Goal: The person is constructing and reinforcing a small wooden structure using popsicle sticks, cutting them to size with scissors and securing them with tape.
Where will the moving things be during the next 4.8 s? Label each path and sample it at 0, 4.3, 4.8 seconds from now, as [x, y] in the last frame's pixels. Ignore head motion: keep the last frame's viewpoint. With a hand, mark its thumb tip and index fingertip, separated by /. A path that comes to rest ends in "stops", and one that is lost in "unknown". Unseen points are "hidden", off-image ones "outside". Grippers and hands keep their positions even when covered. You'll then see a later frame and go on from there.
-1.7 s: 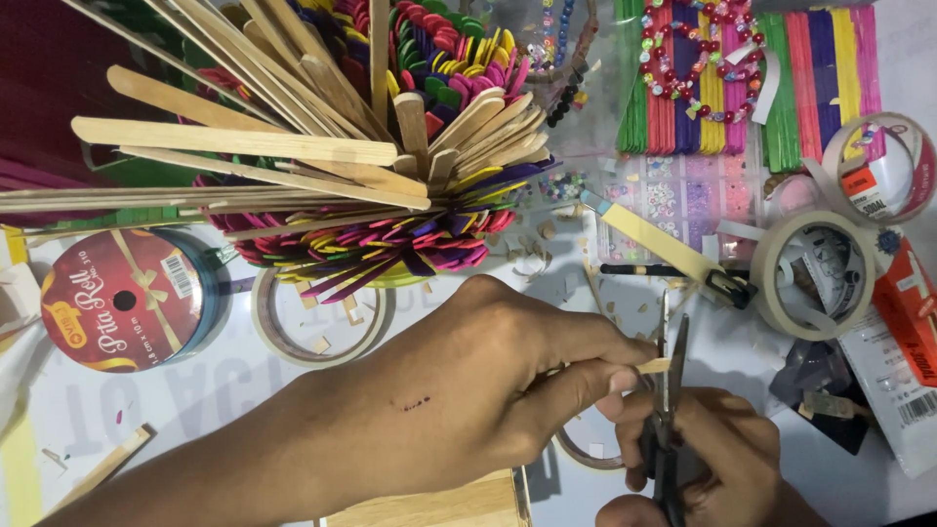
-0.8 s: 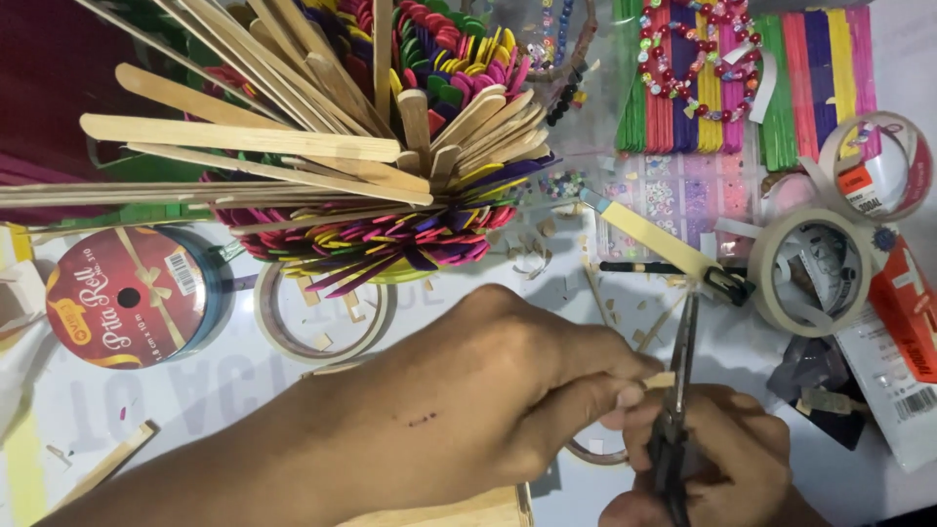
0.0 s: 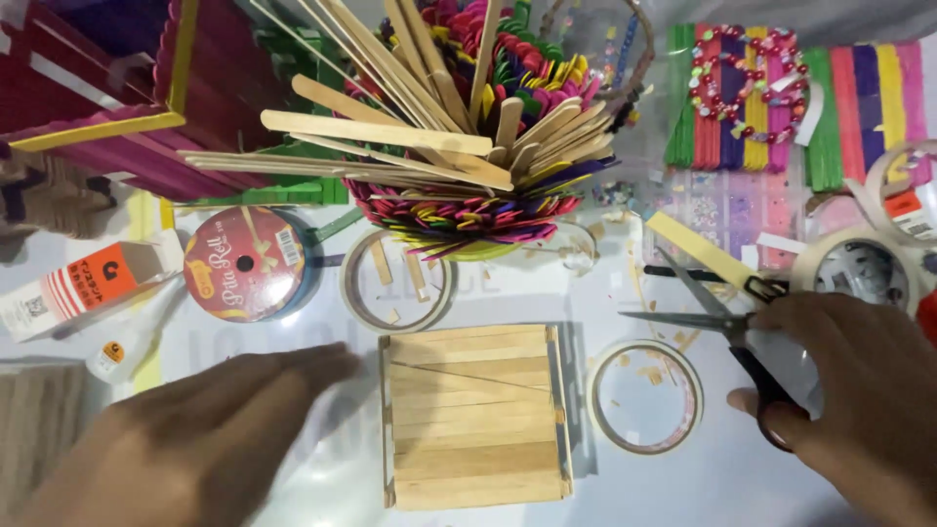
black scissors with red-lined handles: [736, 334] [693, 337] [693, 337]
trimmed plain popsicle stick: [471, 373] [513, 348] [505, 339]
cream masking tape roll: [855, 275] [851, 295] [814, 301]
left hand: [290, 428]/[354, 367] [491, 379]/[482, 367] [499, 336]/[485, 331]
right hand: [742, 398]/[759, 323] [842, 363]/[858, 288] unknown

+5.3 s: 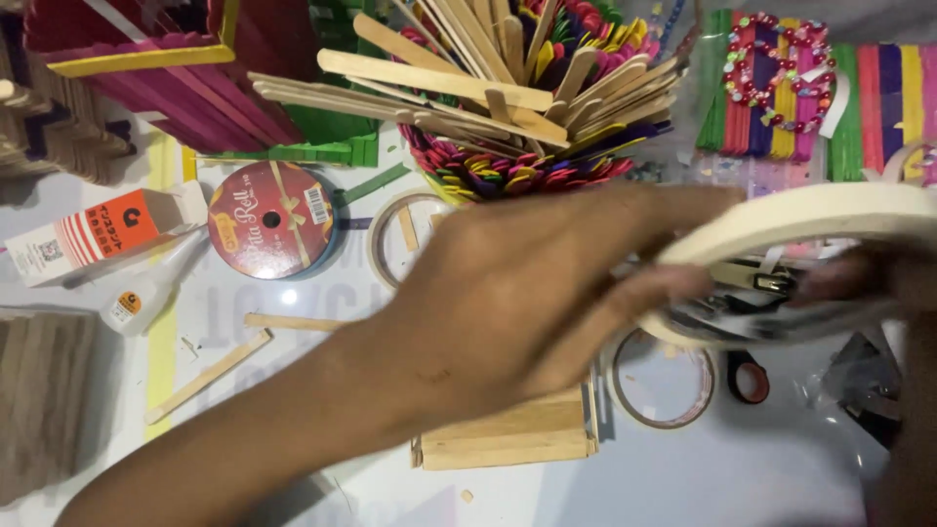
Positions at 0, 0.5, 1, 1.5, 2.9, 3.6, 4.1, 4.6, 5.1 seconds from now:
cream masking tape roll: [805, 263] [753, 357] [732, 326] [735, 341] [790, 356] [805, 367] [810, 372] [775, 353] [763, 355]
left hand: [677, 279]/[718, 218] [704, 343]/[723, 279] [669, 335]/[678, 283] [667, 336]/[700, 303] [689, 327]/[731, 295] [740, 368]/[753, 304] [748, 340]/[761, 305] [678, 318]/[705, 292] [698, 317]/[714, 292]

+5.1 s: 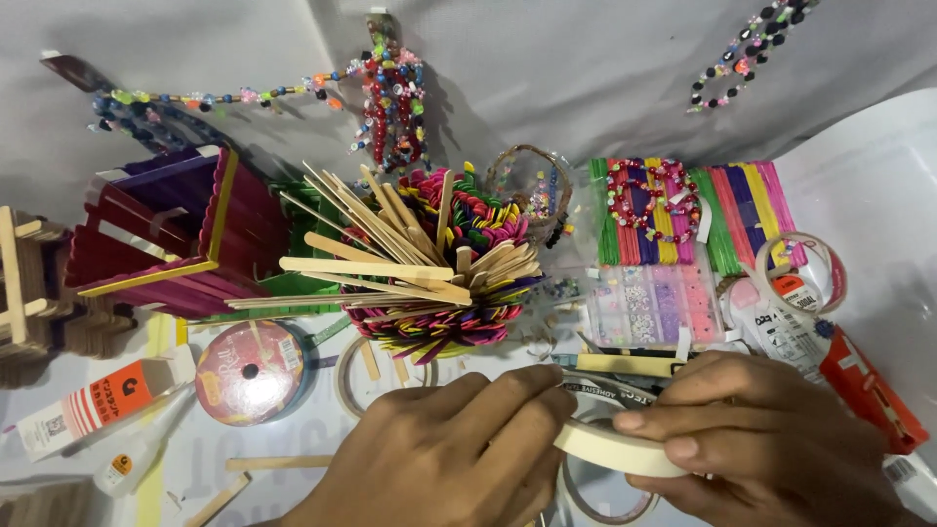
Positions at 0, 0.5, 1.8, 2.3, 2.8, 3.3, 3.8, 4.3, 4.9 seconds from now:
cream masking tape roll: [621, 446] [629, 453] [602, 449] [589, 449] [586, 461] [584, 468] [583, 455] [569, 445] [580, 454]
left hand: [561, 424]/[567, 403] [548, 442]/[594, 401] [583, 450]/[614, 428] [578, 446]/[611, 416] [576, 436]/[611, 415] [591, 449]/[590, 411] [596, 500]/[578, 446] [618, 504]/[572, 444] [606, 490]/[584, 463]
right hand: [631, 421]/[676, 441] [617, 424]/[662, 445] [610, 478]/[647, 463] [590, 470]/[629, 472] [603, 502]/[628, 456] [641, 498]/[664, 504] [676, 504]/[698, 509] [630, 480]/[619, 456] [636, 484]/[642, 524]

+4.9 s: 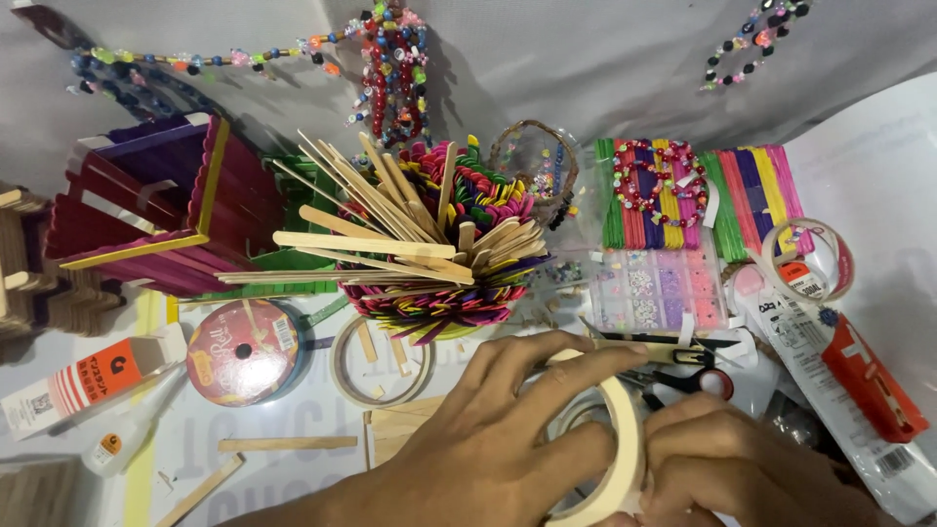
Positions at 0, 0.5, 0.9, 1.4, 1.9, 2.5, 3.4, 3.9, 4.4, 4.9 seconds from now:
trimmed plain popsicle stick: hidden hidden hidden hidden hidden hidden [278, 473] [320, 432] stops
cream masking tape roll: [589, 444] [567, 428] [577, 441] [625, 515] [813, 403] [798, 332] [780, 339] stops
small plain popsicle-stick table structure: [403, 435] [403, 435] [403, 435] [403, 435] [403, 435] [403, 435] [464, 490] [495, 510] [571, 474] [615, 449]
left hand: [617, 481]/[592, 453] [615, 468]/[584, 427] [622, 486]/[587, 440] outside [590, 510]/[552, 476] [457, 422]/[464, 421] [486, 428]/[460, 393] [524, 448]/[507, 441] [571, 490]/[558, 455] [597, 469]/[584, 453]
right hand: [645, 475]/[650, 516] [650, 490]/[638, 422] [625, 505]/[621, 485] outside/[718, 489] [907, 407]/[883, 383] [773, 386]/[791, 355] [586, 440]/[572, 433] [634, 427]/[594, 416] [674, 483]/[664, 478] [638, 477]/[674, 458]

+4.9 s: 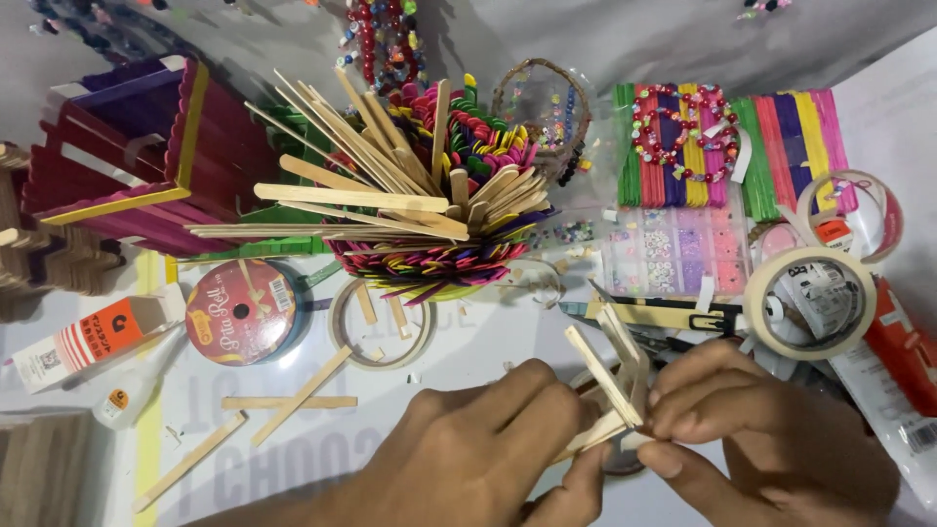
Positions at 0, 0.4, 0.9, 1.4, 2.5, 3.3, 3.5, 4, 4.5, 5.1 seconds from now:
small plain popsicle-stick table structure: [608, 417] [608, 414] [613, 409] [613, 406] [627, 400] [629, 396] [624, 395] [618, 434] [634, 449] [621, 438]
left hand: [594, 436]/[580, 420] [612, 433]/[565, 426] [623, 435]/[594, 414] [597, 467]/[651, 437] [611, 458]/[639, 435] [629, 446]/[633, 421] [609, 448]/[630, 420] [622, 458]/[643, 420] [624, 452]/[634, 403] [613, 435]/[616, 403]
right hand: [641, 445]/[680, 427] [638, 423]/[675, 422] [640, 420]/[676, 414] [647, 424]/[665, 403] [656, 443]/[677, 423] [649, 435]/[672, 424] [647, 431]/[667, 416] [657, 441]/[669, 426] [649, 437]/[667, 421] [642, 422]/[653, 400]

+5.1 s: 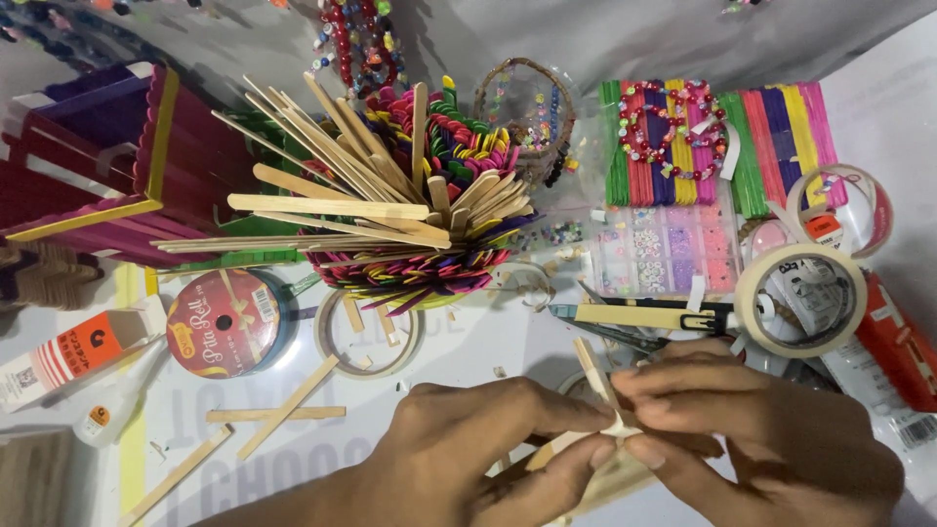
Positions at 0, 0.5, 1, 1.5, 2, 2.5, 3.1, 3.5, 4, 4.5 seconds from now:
small plain popsicle-stick table structure: [603, 461] [605, 469] [602, 483] [612, 490] [612, 490] [611, 483] [600, 498] [565, 476] [448, 481] [419, 485]
left hand: [600, 448]/[602, 414] [603, 447]/[604, 436] [599, 450]/[629, 430] [603, 464]/[616, 448] [599, 452]/[613, 419] [594, 440]/[606, 419] [598, 451]/[599, 437] [495, 423]/[494, 399] [387, 419]/[396, 408] [379, 414]/[386, 423]
right hand: [632, 429]/[643, 406] [622, 460]/[629, 430] [629, 462]/[643, 434] [624, 462]/[630, 436] [629, 469]/[625, 430] [644, 450]/[620, 407] [633, 500]/[621, 421] [705, 493]/[663, 391] [706, 380]/[663, 334] [758, 337]/[732, 285]

